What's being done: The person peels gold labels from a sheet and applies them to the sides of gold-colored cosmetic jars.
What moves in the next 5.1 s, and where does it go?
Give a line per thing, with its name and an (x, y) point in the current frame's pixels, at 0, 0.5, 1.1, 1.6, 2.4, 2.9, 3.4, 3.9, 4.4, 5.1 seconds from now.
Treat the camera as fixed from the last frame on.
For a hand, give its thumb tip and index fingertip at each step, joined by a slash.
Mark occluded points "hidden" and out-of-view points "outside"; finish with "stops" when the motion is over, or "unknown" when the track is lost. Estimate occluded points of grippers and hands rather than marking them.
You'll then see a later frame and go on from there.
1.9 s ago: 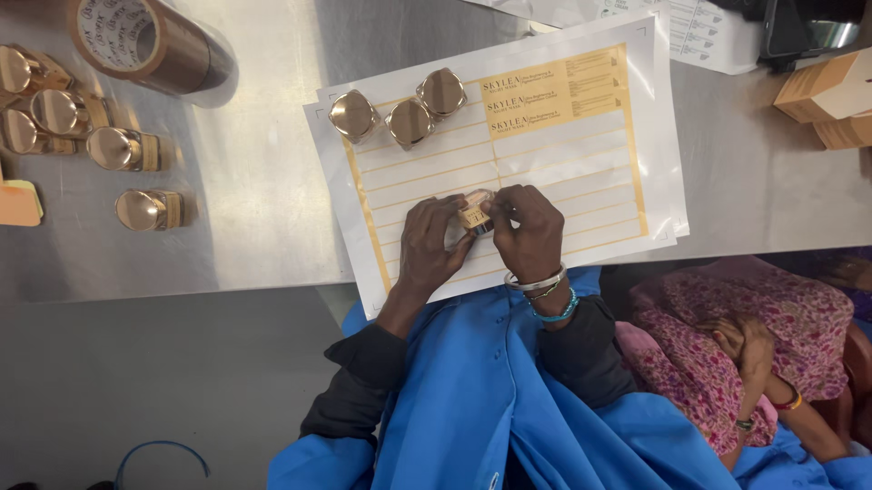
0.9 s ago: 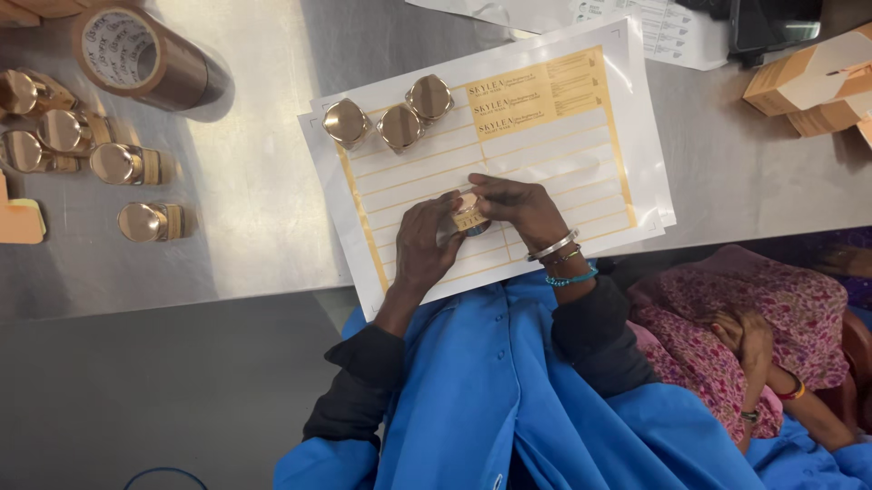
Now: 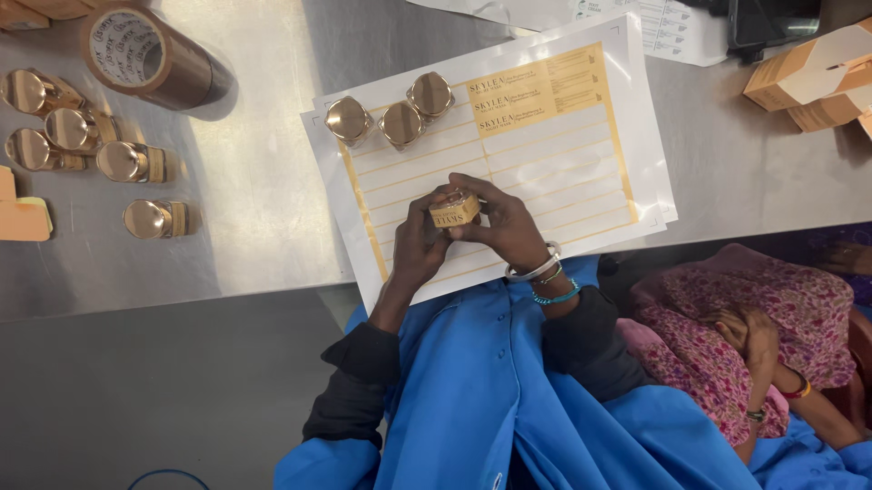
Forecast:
gold cosmetic jar: (454, 210) (453, 214) (468, 214) (487, 247) (477, 233) (474, 233) (507, 232) (314, 192) (158, 170) (158, 170)
white sheet of gold labels: (484, 163) (484, 163) (484, 163) (484, 163) (484, 163) (484, 163) (484, 163) (484, 163) (484, 163) (501, 188)
left hand: (456, 229)/(442, 195) (451, 230)/(441, 194) (465, 232)/(452, 187) (479, 265)/(460, 222) (445, 203)/(461, 196) (463, 219)/(469, 191) (483, 234)/(496, 194) (322, 210)/(297, 179) (377, 258)/(351, 256) (478, 248)/(486, 235)
right hand: (454, 234)/(453, 180) (470, 209)/(459, 181) (488, 194)/(466, 185) (518, 235)/(488, 211) (468, 257)/(471, 206) (491, 240)/(481, 207) (522, 209)/(480, 231) (487, 255)/(476, 260) (483, 289)/(484, 262) (495, 295)/(491, 283)

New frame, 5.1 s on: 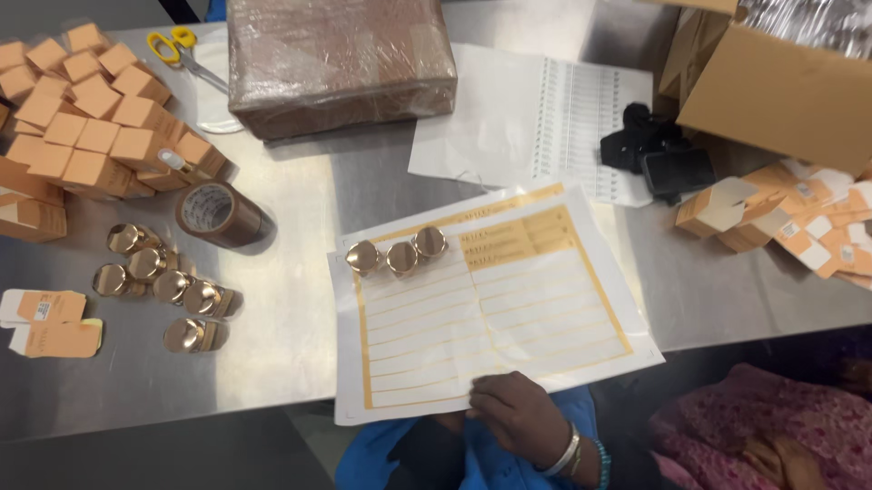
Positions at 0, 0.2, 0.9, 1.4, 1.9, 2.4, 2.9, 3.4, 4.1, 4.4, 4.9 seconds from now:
gold cosmetic jar: (429, 244) (429, 244) (429, 244) (429, 244) (429, 244) (429, 244) (429, 244) (429, 244) (429, 244) (436, 228) (468, 310)
gold label strip: (522, 256) (522, 256) (522, 256) (519, 237) (628, 190) (582, 363) (533, 372) (544, 359) (553, 337) (594, 330) (570, 324)
left hand: (469, 366)/(476, 354) (463, 376)/(473, 364) (444, 393)/(459, 380) (439, 394)/(460, 382) (454, 405)/(483, 399) (503, 352)/(533, 333) (472, 351)/(482, 347) (489, 349)/(477, 335) (487, 332)/(477, 313) (451, 244)/(423, 207) (477, 325)/(455, 286)
right hand: (482, 405)/(476, 392) (489, 307)/(493, 291) (469, 283)/(478, 257) (474, 260)/(478, 254) (686, 181)/(679, 184) (644, 339)/(627, 344) (612, 375)/(597, 377) (549, 381)/(538, 353) (508, 326)/(499, 320) (556, 324)/(554, 315) (535, 318)/(533, 313)

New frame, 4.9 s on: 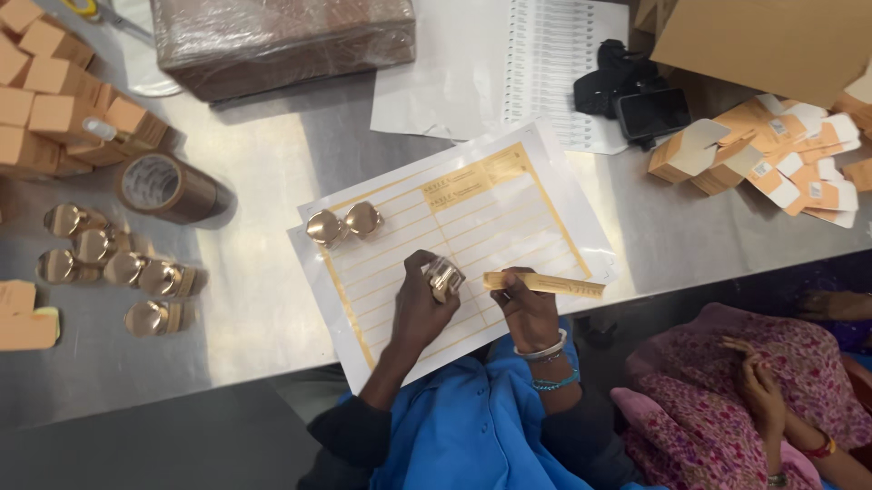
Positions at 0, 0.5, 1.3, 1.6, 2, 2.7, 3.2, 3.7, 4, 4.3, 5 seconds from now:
gold cosmetic jar: (441, 276) (425, 300) (431, 304) stops
gold label strip: (545, 283) (492, 292) (490, 299) (490, 299) (489, 301) (490, 301) (488, 306) (485, 305) (483, 304) stops
left hand: (453, 289)/(429, 252) (439, 314)/(424, 281) (422, 327)/(427, 286) (424, 326)/(428, 285) (425, 326)/(426, 284) (431, 315)/(427, 286) (425, 307)/(427, 295) (421, 307)/(424, 297) (418, 305)/(422, 297) (416, 307)/(422, 300) (437, 326)/(426, 296)
right hand: (512, 279)/(510, 274) (462, 291)/(460, 289) (461, 301)/(459, 298) (458, 302)/(457, 299) (455, 302)/(454, 299) (455, 303)/(454, 300) (446, 308)/(446, 304) (448, 307)/(448, 301) stops

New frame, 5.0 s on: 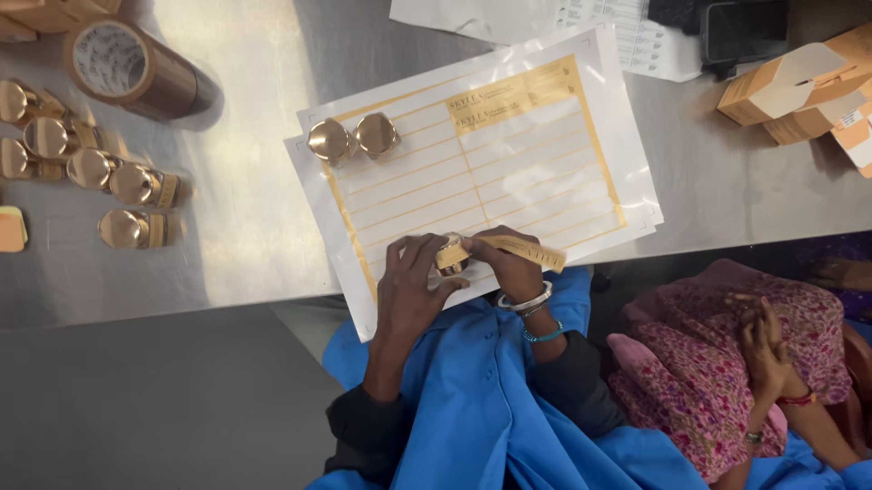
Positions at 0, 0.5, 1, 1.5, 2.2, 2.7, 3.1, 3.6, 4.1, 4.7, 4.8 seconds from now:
gold label strip: (504, 245) (493, 249) (503, 253) (500, 257) (494, 248) (490, 248) (491, 251) (484, 251) (477, 260) stops
left hand: (455, 271)/(443, 237) (454, 269)/(452, 236) (466, 270)/(454, 237) (467, 278)/(453, 246) (462, 281)/(448, 247) (468, 279)/(453, 244) (467, 280)/(455, 243) (473, 273)/(458, 233) (466, 279)/(449, 243) (462, 284)/(447, 250) (461, 285)/(447, 249)
right hand: (466, 241)/(468, 239) (472, 246)/(477, 237) (473, 255)/(468, 247) (474, 254)/(479, 250) (472, 247)/(479, 248) (470, 247)/(474, 247) (469, 257)/(472, 253) (471, 250)/(478, 241) (468, 257)/(475, 250) (474, 255)/(478, 255) (476, 255)/(479, 257)

